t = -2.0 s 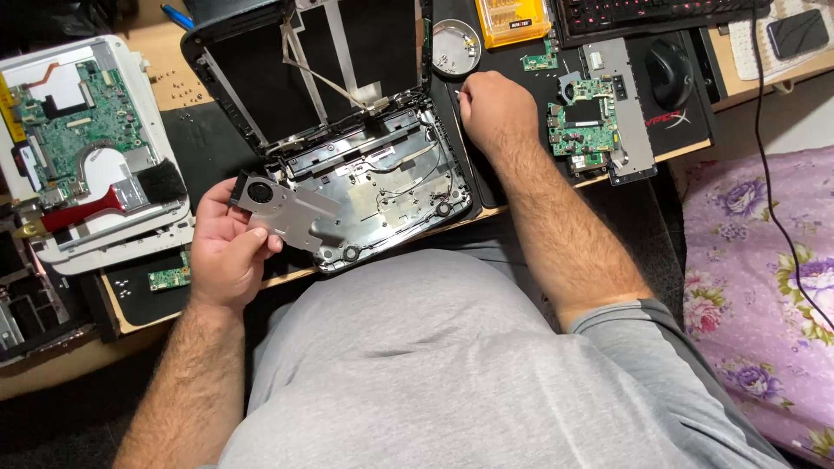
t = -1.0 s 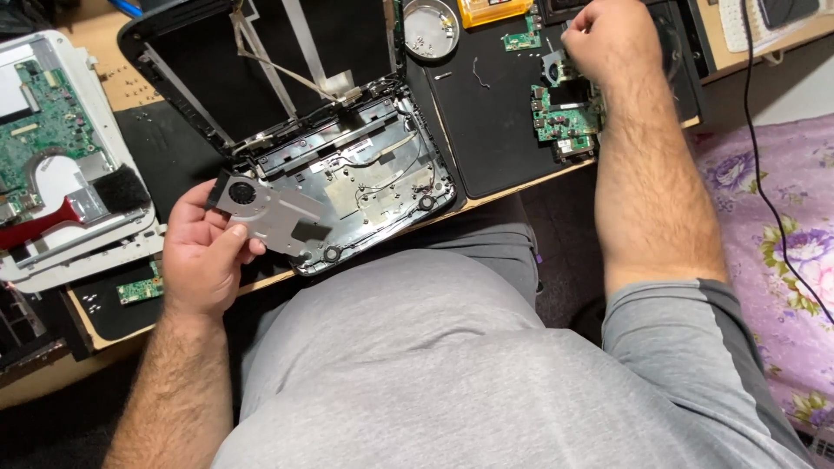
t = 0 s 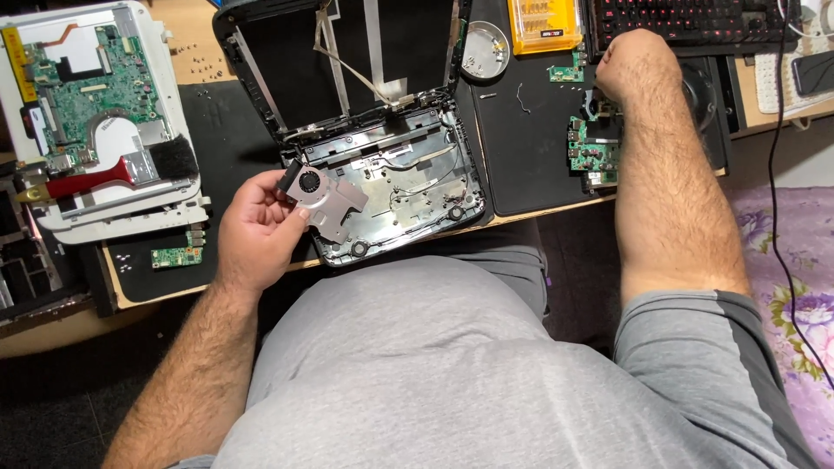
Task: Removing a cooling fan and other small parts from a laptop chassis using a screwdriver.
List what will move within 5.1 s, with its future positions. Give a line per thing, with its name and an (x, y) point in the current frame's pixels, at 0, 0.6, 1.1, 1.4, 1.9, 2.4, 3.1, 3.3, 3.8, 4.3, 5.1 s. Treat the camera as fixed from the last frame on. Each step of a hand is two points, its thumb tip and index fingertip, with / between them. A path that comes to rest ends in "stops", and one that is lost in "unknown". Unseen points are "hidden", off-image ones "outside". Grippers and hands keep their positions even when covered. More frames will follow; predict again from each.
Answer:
orange-handled screwdriver: hidden hidden hidden hidden hidden (609, 94) (523, 157) (512, 160) (499, 223) (473, 256) (423, 319)
left hand: (305, 208)/(294, 178) (308, 209)/(289, 170) (307, 209)/(289, 169) (308, 209)/(290, 170) (307, 211)/(290, 170) (310, 206)/(291, 167) (309, 211)/(276, 161) (322, 219)/(293, 161) (358, 265)/(351, 235) (414, 309)/(422, 303) (411, 321)/(408, 321)
right hand: (614, 71)/(614, 81) (609, 70)/(607, 75) (611, 84)/(600, 81) (612, 80)/(598, 77) (606, 80)/(599, 72) (594, 106)/(577, 104) (519, 165)/(516, 148) (512, 165)/(508, 159) (472, 230)/(473, 229) (417, 327)/(419, 320) (414, 323)/(408, 324)

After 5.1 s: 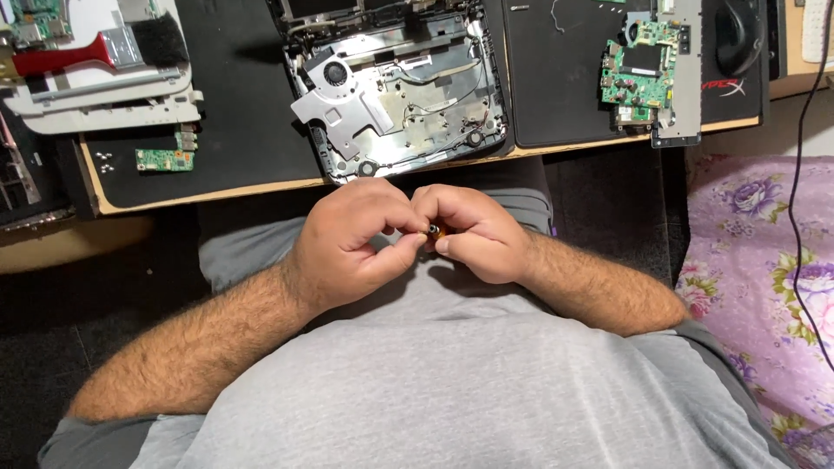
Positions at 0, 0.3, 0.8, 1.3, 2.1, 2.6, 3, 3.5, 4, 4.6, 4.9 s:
orange-handled screwdriver: (437, 232) (434, 233) (454, 234) (450, 233) (443, 231) (450, 219) (461, 205) (481, 183) (483, 163) (538, 118) hidden
small steel screwdriver bit: hidden hidden hidden hidden hidden (438, 216) (447, 193) (462, 173) (464, 146) (539, 108) hidden
left hand: (425, 230)/(422, 229) (427, 229)/(425, 230) (453, 233)/(448, 236) (443, 244)/(444, 242) (442, 234)/(443, 234) (436, 221)/(438, 219) (435, 201)/(436, 201) (325, 127)/(308, 71) (320, 131)/(303, 97) (314, 115)/(298, 86) (317, 114)/(302, 92)
right hand: (426, 235)/(420, 237) (427, 238)/(423, 245) (439, 249)/(440, 239) (437, 242)/(444, 235) (422, 245)/(432, 228) (429, 238)/(431, 217) (441, 213)/(440, 201) (459, 191)/(456, 175) (470, 169)/(468, 147) (534, 121)/(529, 114) (550, 77)/(541, 79)

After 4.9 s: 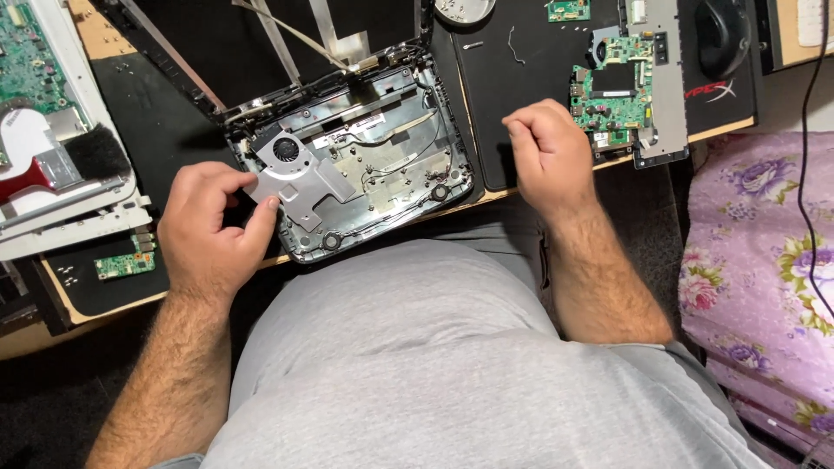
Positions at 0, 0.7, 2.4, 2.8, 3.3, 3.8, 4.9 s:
orange-handled screwdriver: hidden hidden hidden hidden (494, 302) (519, 324) hidden
yellow bit case with clear lid: hidden outside outside outside (409, 290) (390, 323) (374, 297)
left hand: (272, 195)/(251, 177) (274, 201)/(254, 185) (276, 207)/(256, 194) (254, 216)/(237, 201) (398, 363)/(376, 208) (377, 392)/(338, 244) (296, 295)/(419, 262)
right hand: (511, 120)/(503, 121) (475, 113)/(476, 109) outside (542, 32)/outside (455, 340)/(435, 236) (480, 395)/(519, 243) (439, 399)/(426, 401)

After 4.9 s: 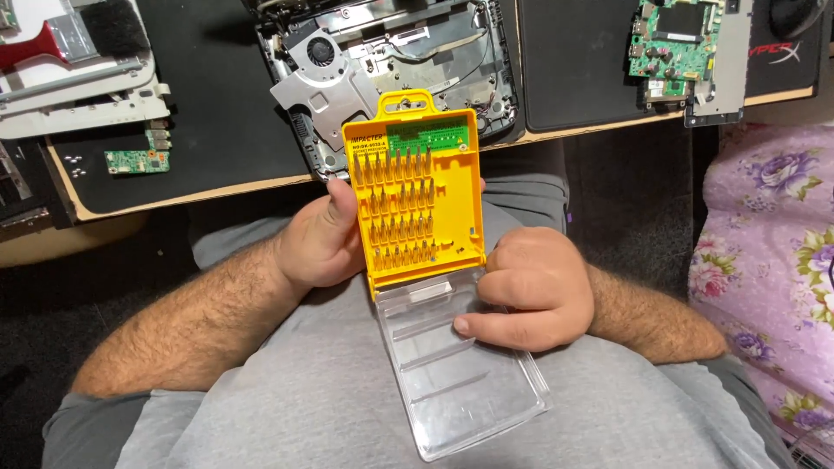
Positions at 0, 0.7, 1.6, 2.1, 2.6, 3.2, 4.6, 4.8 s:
yellow bit case with clear lid: (417, 202) (425, 198) (439, 215) (434, 198) (432, 198) (422, 203) (401, 171) (402, 171)
left hand: (337, 181)/(464, 177) (356, 194)/(446, 197) (370, 235)/(454, 205) (373, 214)/(456, 195) (387, 216)/(451, 185) (399, 251)/(443, 198) (369, 237)/(419, 173) (370, 236)/(419, 173)
right hand: (470, 323)/(457, 322) (474, 337)/(474, 329) (472, 318)/(481, 317) (475, 316)/(482, 313) (504, 308)/(478, 303) (402, 188)/(409, 179) (578, 36)/(573, 51) outside

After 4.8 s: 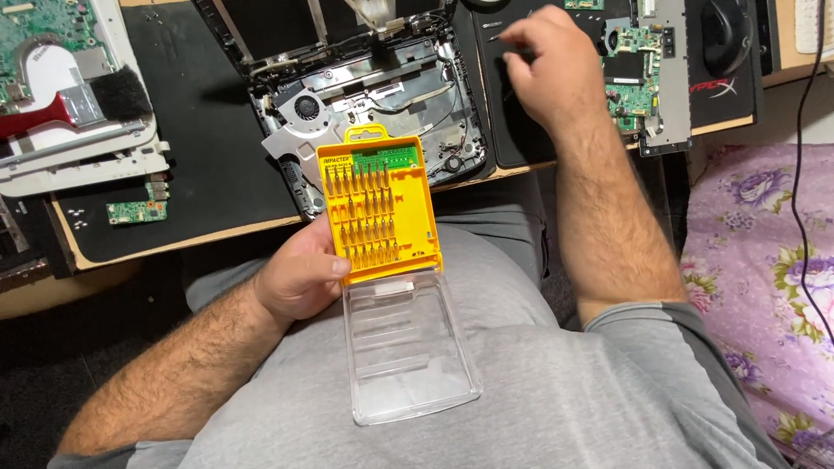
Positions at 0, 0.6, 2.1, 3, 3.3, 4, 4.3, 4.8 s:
yellow bit case with clear lid: (379, 211) (385, 212) (386, 215) (385, 226) (386, 228) (385, 225) (373, 220) (388, 219)
left hand: (351, 271)/(395, 211) (358, 271)/(399, 212) (358, 269)/(403, 213) (364, 281)/(398, 212) (363, 284)/(397, 214) (362, 285)/(397, 212) (346, 277)/(399, 221) (360, 239)/(400, 219)
right hand: (509, 57)/(504, 40) (501, 54)/(486, 36) (541, 60)/(523, 55) (369, 203)/(368, 208) (370, 207)/(365, 213) (373, 206)/(362, 204) (457, 339)/(450, 326) (468, 327)/(478, 305)

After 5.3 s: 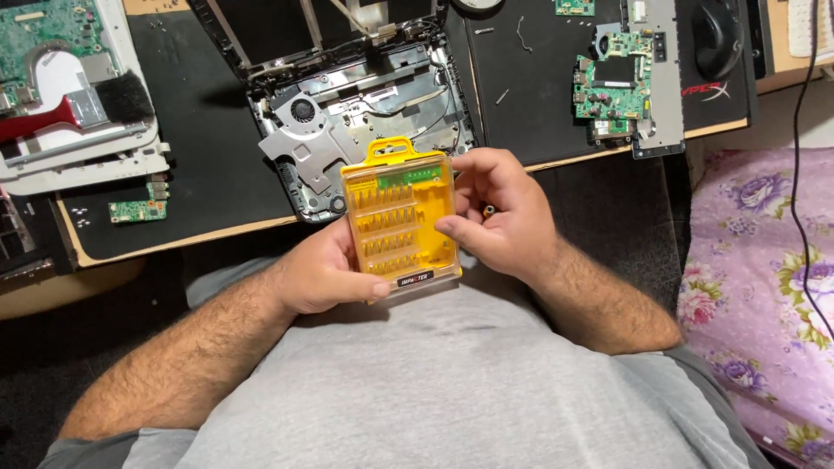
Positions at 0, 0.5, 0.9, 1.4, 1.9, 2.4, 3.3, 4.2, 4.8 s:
orange-handled screwdriver: (489, 211) (478, 239) (512, 207) (616, 63) (591, 15) outside (555, 194) (528, 118) (522, 102)
yellow bit case with clear lid: (401, 221) (387, 205) (411, 184) outside outside outside outside hidden hidden
left hand: (404, 298)/(426, 214) (389, 261)/(413, 211) (389, 253)/(415, 204) (322, 304)/(352, 262) (263, 279)/(276, 254) (270, 270)/(280, 247) (270, 256)/(282, 241) (267, 261)/(272, 239) (281, 262)/(297, 247)
right hand: (437, 221)/(453, 158) (431, 264)/(436, 171) (466, 197)/(459, 151) outside outside outside (594, 424)/(678, 425) (553, 255)/(562, 235) (504, 100)/(507, 85)

